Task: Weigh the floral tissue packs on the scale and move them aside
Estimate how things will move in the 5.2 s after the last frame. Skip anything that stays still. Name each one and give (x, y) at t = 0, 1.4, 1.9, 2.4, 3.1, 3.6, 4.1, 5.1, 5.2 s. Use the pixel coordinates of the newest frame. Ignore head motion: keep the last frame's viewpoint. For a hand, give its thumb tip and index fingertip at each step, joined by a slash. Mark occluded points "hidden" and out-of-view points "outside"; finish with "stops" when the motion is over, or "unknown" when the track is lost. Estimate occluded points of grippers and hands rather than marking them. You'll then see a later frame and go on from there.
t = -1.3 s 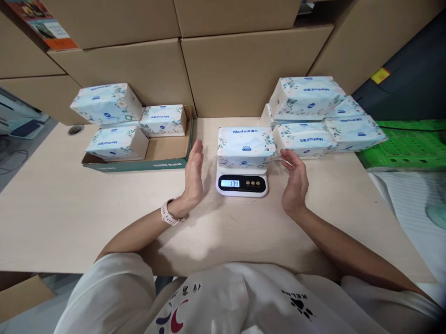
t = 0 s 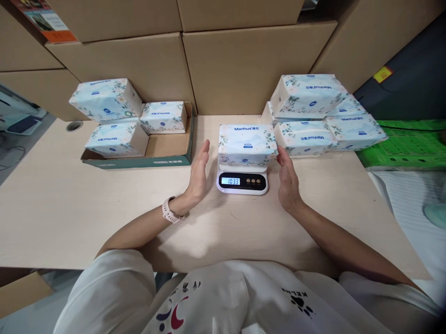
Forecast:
floral tissue pack: (116, 139) (116, 139) (128, 140) (157, 89) (246, 141) stops
left hand: (205, 149)/(210, 138) (69, 113)/(62, 109) unknown
right hand: (280, 165)/(274, 144) (175, 118)/(176, 127) (143, 112)/(148, 130) (193, 105)/(188, 77) (270, 147)/(267, 133) (289, 163)/(283, 146) (289, 161)/(282, 146) (281, 160)/(277, 143) (280, 160)/(277, 143)

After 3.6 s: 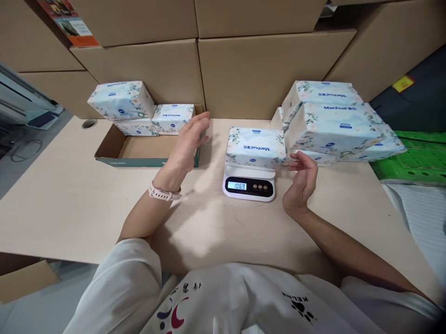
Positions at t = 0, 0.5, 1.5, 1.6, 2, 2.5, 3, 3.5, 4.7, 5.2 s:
floral tissue pack: (256, 148) (256, 148) (256, 148) (256, 148) (256, 148) (257, 147) (387, 47) (362, 73) stops
left hand: (210, 117)/(213, 114) (208, 116)/(215, 120) (212, 123)/(218, 121) (212, 124)/(219, 122) (219, 131)/(224, 130) (226, 136)/(230, 137) (282, 69)/(311, 57) (319, 54)/(330, 71) (160, 114)/(159, 117) (159, 113)/(156, 123)
right hand: (299, 171)/(293, 153) (300, 169)/(292, 153) (291, 168)/(287, 150) (290, 168)/(287, 149) (288, 168)/(286, 148) (284, 167)/(282, 149) (386, 139)/outside (386, 78)/(431, 45) (176, 104)/(183, 121) (179, 103)/(184, 121)

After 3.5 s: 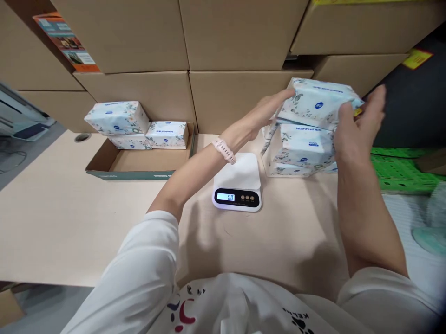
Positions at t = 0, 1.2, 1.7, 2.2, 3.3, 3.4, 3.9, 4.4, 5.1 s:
floral tissue pack: (321, 103) (308, 111) stops
floral tissue pack: (167, 135) (167, 136) (168, 138) (170, 134) (240, 160) stops
left hand: (285, 89)/(296, 101) (154, 130)/(153, 133) (153, 129)/(149, 138) unknown
right hand: (340, 107)/(368, 85) (170, 122)/(176, 137) (172, 120)/(177, 136) (174, 119)/(181, 119) (262, 179)/(264, 159) (271, 186)/(273, 163) (277, 191)/(277, 166) (275, 190)/(276, 167) (273, 188)/(273, 167)

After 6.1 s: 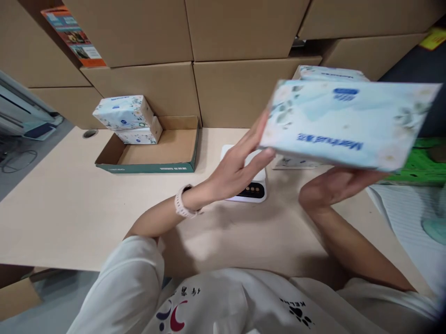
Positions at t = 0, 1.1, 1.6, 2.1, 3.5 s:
floral tissue pack: (345, 123) (317, 111) stops
floral tissue pack: (123, 111) (123, 111) (123, 111) (145, 91) (342, 147)
left hand: (287, 155)/(286, 125) (68, 102)/(63, 101) (47, 95)/(96, 104) (83, 76)/(134, 75) (126, 113)/(128, 109)
right hand: (329, 185)/(376, 156) (322, 138)/(375, 87) unknown

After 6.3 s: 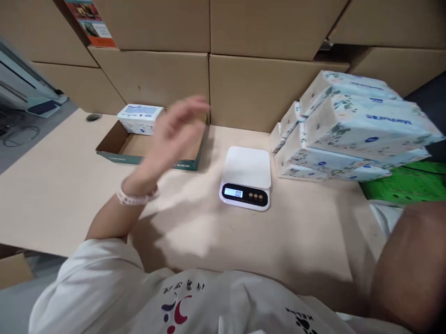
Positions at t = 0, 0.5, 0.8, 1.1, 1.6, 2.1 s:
floral tissue pack: (141, 120) (158, 124) (162, 125) (174, 128) (230, 121) (256, 157)

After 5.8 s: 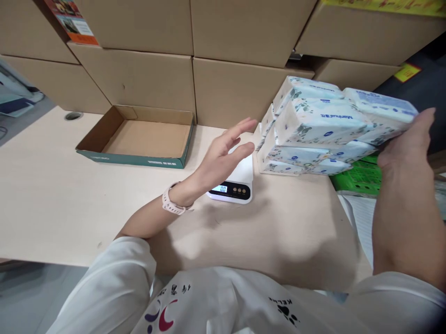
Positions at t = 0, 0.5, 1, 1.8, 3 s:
floral tissue pack: (321, 122) (330, 123) (335, 117) (238, 155) (239, 155)
left hand: (258, 145)/(264, 125) (308, 133)/(299, 107) (288, 150)/(280, 101) (212, 157)/(215, 146) (198, 160)/(201, 158)

